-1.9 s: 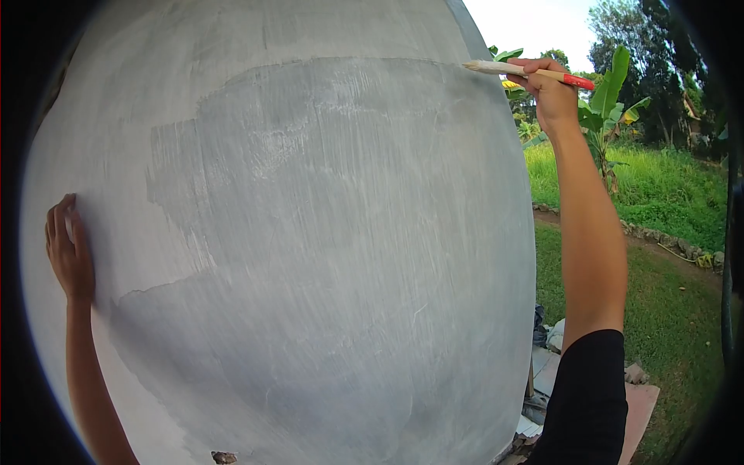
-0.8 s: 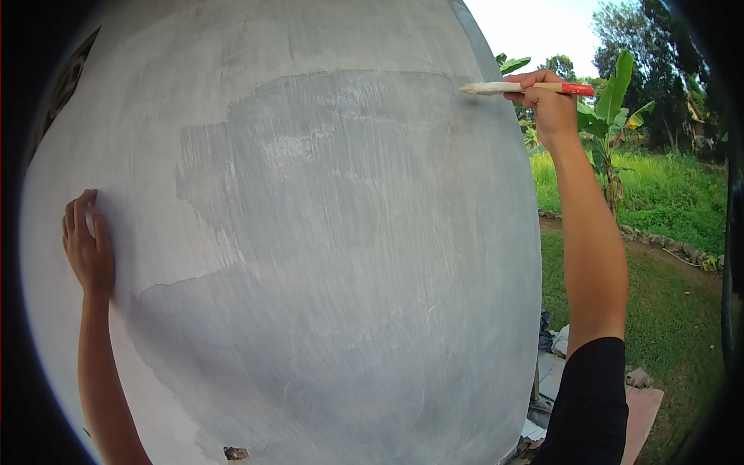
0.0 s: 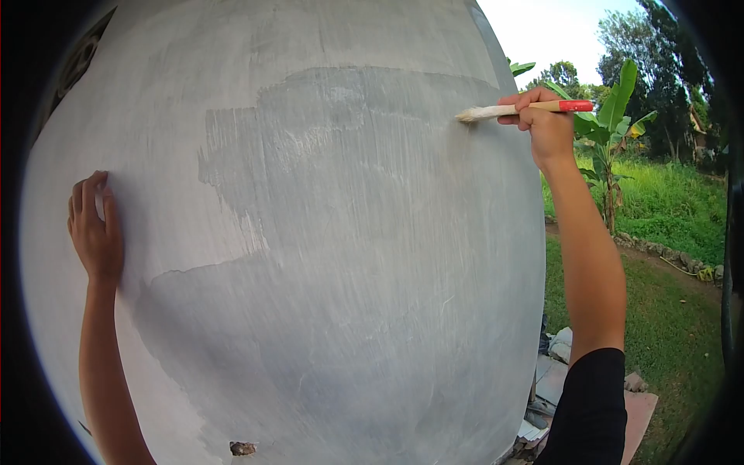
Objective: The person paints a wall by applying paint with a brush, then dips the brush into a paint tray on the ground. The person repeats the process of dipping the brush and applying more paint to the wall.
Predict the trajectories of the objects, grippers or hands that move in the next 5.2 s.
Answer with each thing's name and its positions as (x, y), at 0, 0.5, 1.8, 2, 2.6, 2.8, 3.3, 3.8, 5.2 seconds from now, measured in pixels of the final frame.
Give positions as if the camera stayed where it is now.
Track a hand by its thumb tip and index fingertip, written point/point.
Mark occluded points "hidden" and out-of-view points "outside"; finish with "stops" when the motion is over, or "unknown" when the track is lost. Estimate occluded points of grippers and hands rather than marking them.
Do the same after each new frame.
wooden paintbrush with red handle tip: (520, 109) (516, 84) (412, 79) (379, 108) (340, 49) (335, 128) (365, 235) (379, 323) (466, 394)
right hand: (516, 114)/(514, 107) (506, 95)/(505, 85) (401, 89)/(392, 83) (374, 108)/(364, 108) (326, 65)/(313, 61) (334, 140)/(318, 133) (362, 245)/(351, 247) (388, 338)/(379, 333) (469, 379)/(459, 381)

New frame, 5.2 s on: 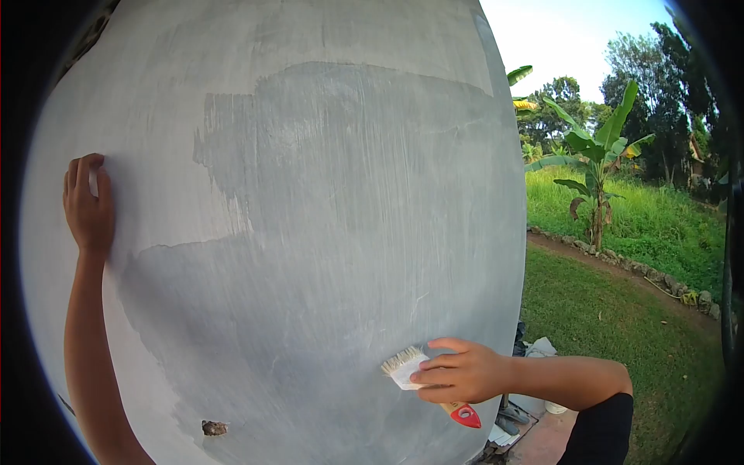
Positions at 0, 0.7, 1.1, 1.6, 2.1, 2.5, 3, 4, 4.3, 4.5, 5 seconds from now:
wooden paintbrush with red handle tip: (430, 388) (427, 386) (448, 73) (450, 279) (445, 342) (486, 90) (495, 297) (529, 92) (528, 223) (532, 202) (505, 351)
right hand: (434, 375)/(424, 376) (428, 377)/(423, 376) (439, 90)/(435, 81) (450, 285)/(441, 278) (453, 332)/(441, 331) (476, 110)/(474, 101) (493, 300)/(486, 293) (519, 110)/(519, 101) (523, 224)/(525, 210) (527, 208)/(525, 194) (504, 353)/(501, 347)

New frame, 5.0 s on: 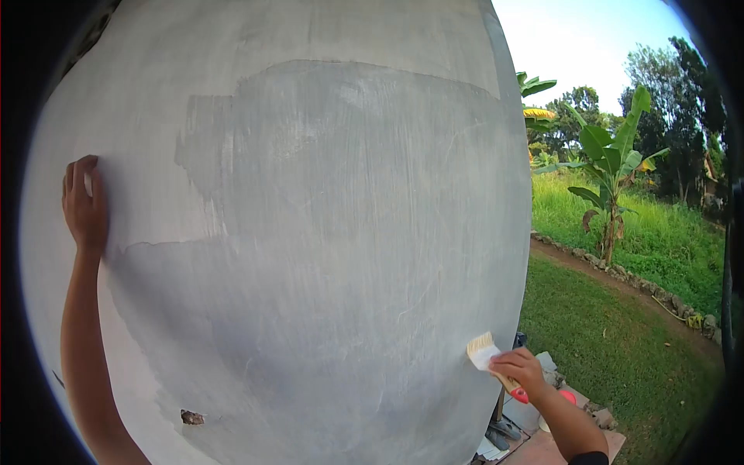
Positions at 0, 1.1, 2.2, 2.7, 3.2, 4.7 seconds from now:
wooden paintbrush with red handle tip: (498, 369) (199, 261) (177, 128) (193, 108) (208, 195) (203, 177)
left hand: (90, 170)/(90, 159) (86, 210)/(87, 196) stops
right hand: (496, 370)/(494, 364) (196, 263)/(188, 244) (171, 141)/(175, 124) (186, 131)/(193, 115) (198, 216)/(206, 195) (193, 188)/(201, 170)

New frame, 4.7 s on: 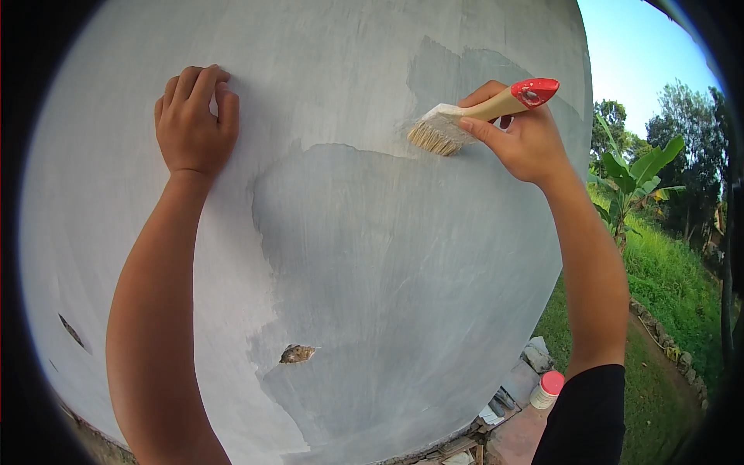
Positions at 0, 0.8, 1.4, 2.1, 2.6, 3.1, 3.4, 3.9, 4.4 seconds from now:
wooden paintbrush with red handle tip: (477, 115) (445, 236) (460, 194) (480, 166) (489, 130) (500, 133) (491, 121) (476, 114) (485, 137)
right hand: (464, 119)/(466, 107) (441, 237)/(438, 226) (453, 204)/(452, 192) (472, 173)/(471, 160) (463, 141)/(466, 128) (478, 118)/(487, 117) (479, 109)/(482, 117) (469, 104)/(475, 112) (464, 129)/(473, 134)

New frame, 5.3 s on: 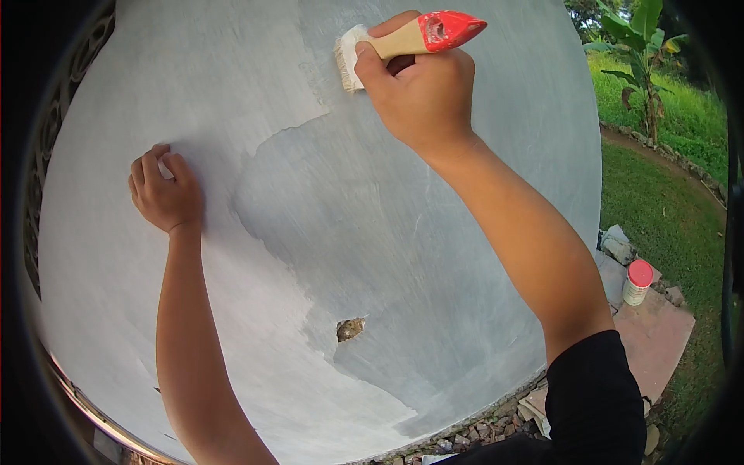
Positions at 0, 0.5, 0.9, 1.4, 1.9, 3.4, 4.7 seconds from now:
wooden paintbrush with red handle tip: (394, 43) (371, 17) (364, 24) (419, 237) (418, 182) outside outside
right hand: (359, 53)/(372, 49) (343, 22)/(361, 30) (345, 20)/(362, 28) (410, 213)/(405, 210) (420, 170)/(410, 172) outside outside

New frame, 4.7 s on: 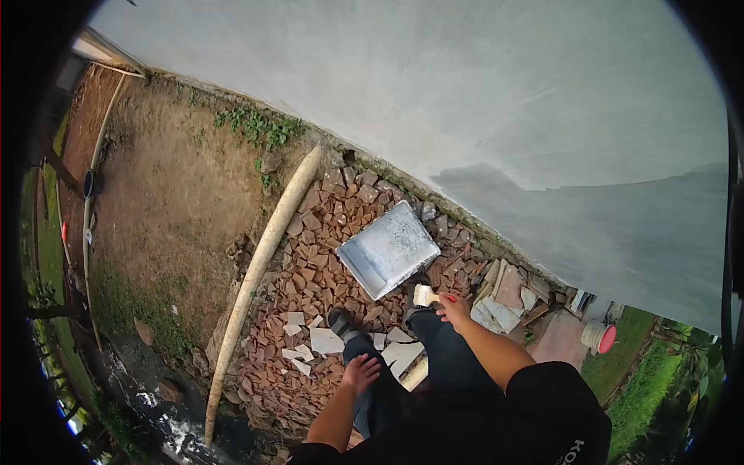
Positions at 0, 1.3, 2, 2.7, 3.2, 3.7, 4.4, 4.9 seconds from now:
wooden paintbrush with red handle tip: (439, 299) (378, 276) (379, 273) (405, 298) (500, 337) (585, 318) (656, 353) hidden
left hand: (360, 356)/(367, 355) (369, 372)/(390, 370) (372, 373)/(393, 371) (329, 335)/(336, 336) (241, 293)/(240, 300) (208, 263)/(209, 264) (522, 192)/(525, 184) unknown
right hand: (439, 294)/(438, 293) (380, 279)/(382, 274) (382, 278)/(383, 272) (421, 295)/(418, 293) (532, 351)/(509, 338) (599, 330)/(588, 327) (659, 355)/(660, 350) unknown

